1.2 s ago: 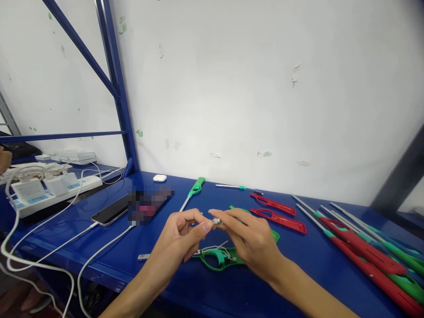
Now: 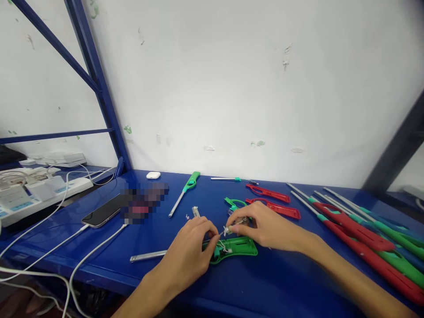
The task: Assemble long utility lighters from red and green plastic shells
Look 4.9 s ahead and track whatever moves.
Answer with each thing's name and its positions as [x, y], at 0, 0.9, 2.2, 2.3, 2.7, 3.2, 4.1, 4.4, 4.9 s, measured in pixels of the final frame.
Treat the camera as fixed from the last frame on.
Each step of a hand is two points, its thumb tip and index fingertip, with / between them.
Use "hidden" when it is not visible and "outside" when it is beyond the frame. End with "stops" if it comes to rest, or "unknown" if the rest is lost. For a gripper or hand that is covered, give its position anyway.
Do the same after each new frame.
right hand: [230, 227]/[229, 234] [229, 229]/[227, 234] [227, 232]/[221, 233] stops

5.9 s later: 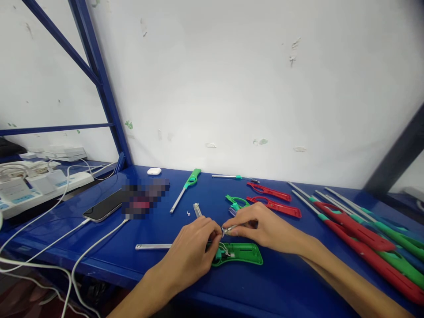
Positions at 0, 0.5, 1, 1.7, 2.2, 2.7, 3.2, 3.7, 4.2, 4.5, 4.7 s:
clear fuel cartridge: [235, 227] [237, 225] [235, 226] [242, 232] [243, 237] [242, 239] [241, 242] [243, 242] [238, 242] stops
left hand: [217, 235]/[221, 242] [218, 233]/[222, 238] [218, 234]/[221, 239] [222, 242]/[227, 236] [228, 254]/[230, 246] [228, 255]/[231, 251] [227, 255]/[231, 246] [216, 245]/[223, 234] [203, 240]/[211, 247] stops
right hand: [228, 232]/[219, 229] [229, 230]/[223, 228] [229, 232]/[221, 231] [234, 239]/[232, 239] [234, 247]/[240, 244] [234, 246]/[237, 247] [236, 252]/[237, 244] [234, 238]/[241, 239] [224, 252]/[220, 249] [224, 252]/[216, 245] [225, 253]/[219, 250]

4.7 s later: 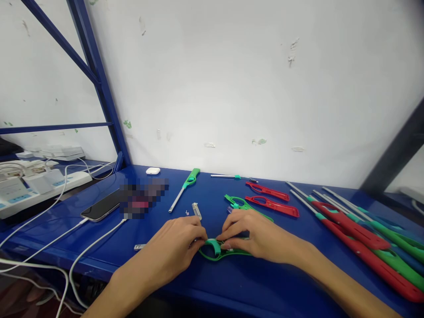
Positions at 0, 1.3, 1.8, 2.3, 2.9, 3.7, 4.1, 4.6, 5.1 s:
green plastic cover shell: [245, 206] [245, 206] [245, 206] [245, 207] [243, 193] [226, 214] [228, 223] [225, 243] [224, 245]
left hand: [202, 238]/[209, 248] [201, 239]/[208, 246] [202, 240]/[206, 247] [201, 238]/[205, 247] [192, 252]/[210, 251] [200, 238]/[209, 244] [196, 222]/[203, 210] [195, 246]/[203, 240] [195, 246]/[201, 247]
right hand: [223, 252]/[218, 249] [222, 249]/[219, 250] [227, 224]/[221, 226] [246, 210]/[246, 205] [246, 195]/[238, 193] [233, 221]/[226, 220] [233, 236]/[227, 220] [237, 267]/[228, 240] [235, 273]/[226, 243]

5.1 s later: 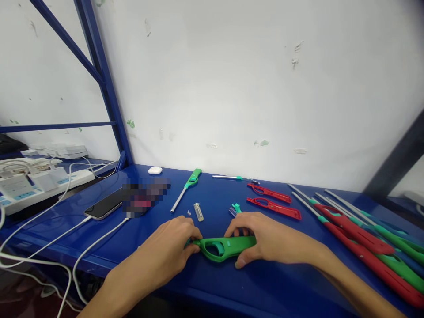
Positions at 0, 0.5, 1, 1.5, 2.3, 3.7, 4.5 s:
green lighter body with metal nozzle: [223, 252] [224, 252] [223, 253] [222, 244] [220, 227] [222, 222] [220, 226]
green plastic cover shell: [227, 246] [227, 246] [226, 247] [226, 238] [222, 224] [225, 218] [223, 224]
left hand: [197, 246]/[203, 247] [197, 247]/[202, 246] [193, 247]/[197, 255] [195, 243]/[200, 240] [206, 226]/[214, 228] [210, 221]/[217, 212] [210, 221]/[215, 225]
right hand: [237, 274]/[228, 243] [234, 272]/[228, 246] [233, 270]/[228, 244] [224, 252]/[225, 241] [229, 233]/[231, 234] [224, 224]/[224, 227] [224, 235]/[221, 226]

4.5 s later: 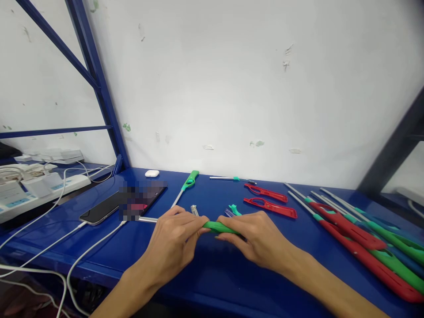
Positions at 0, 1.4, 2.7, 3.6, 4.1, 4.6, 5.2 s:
green lighter body with metal nozzle: [216, 228] [215, 232] [230, 194] [228, 198] [228, 199] [264, 171] [231, 200]
green plastic cover shell: [219, 225] [218, 228] [232, 194] [231, 199] [232, 202] [266, 175] [234, 202]
left hand: [205, 223]/[211, 226] [203, 237]/[208, 234] [181, 206]/[187, 206] [183, 212]/[183, 217] [182, 212]/[182, 217] [179, 209]/[182, 216] [180, 201]/[179, 208]
right hand: [220, 236]/[217, 228] [220, 240]/[217, 233] [234, 194]/[230, 210] [228, 196]/[224, 209] [237, 190]/[221, 211] [265, 171]/[253, 183] [232, 195]/[225, 196]

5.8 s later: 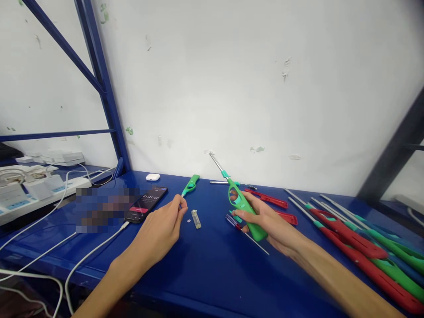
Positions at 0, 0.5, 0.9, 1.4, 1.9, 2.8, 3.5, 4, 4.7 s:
green lighter body with metal nozzle: [242, 203] [234, 207] [241, 202] [238, 203] [237, 202] [234, 206] [234, 203] [226, 218] [220, 233]
green plastic cover shell: [244, 207] [237, 208] [243, 202] [240, 205] [239, 204] [236, 208] [236, 204] [228, 216] [223, 230]
left hand: [183, 207]/[183, 214] [185, 208]/[184, 213] [186, 209]/[186, 215] [186, 211]/[187, 217] [187, 212]/[187, 217] [190, 222]/[189, 232] [186, 228]/[189, 237] [196, 217]/[203, 197] [201, 229]/[207, 219]
right hand: [234, 211]/[231, 193] [232, 216]/[228, 191] [233, 206]/[233, 186] [230, 209]/[231, 188] [230, 209]/[230, 187] [229, 216]/[226, 189] [234, 225]/[226, 190] [232, 238]/[216, 207] [230, 250]/[210, 226]

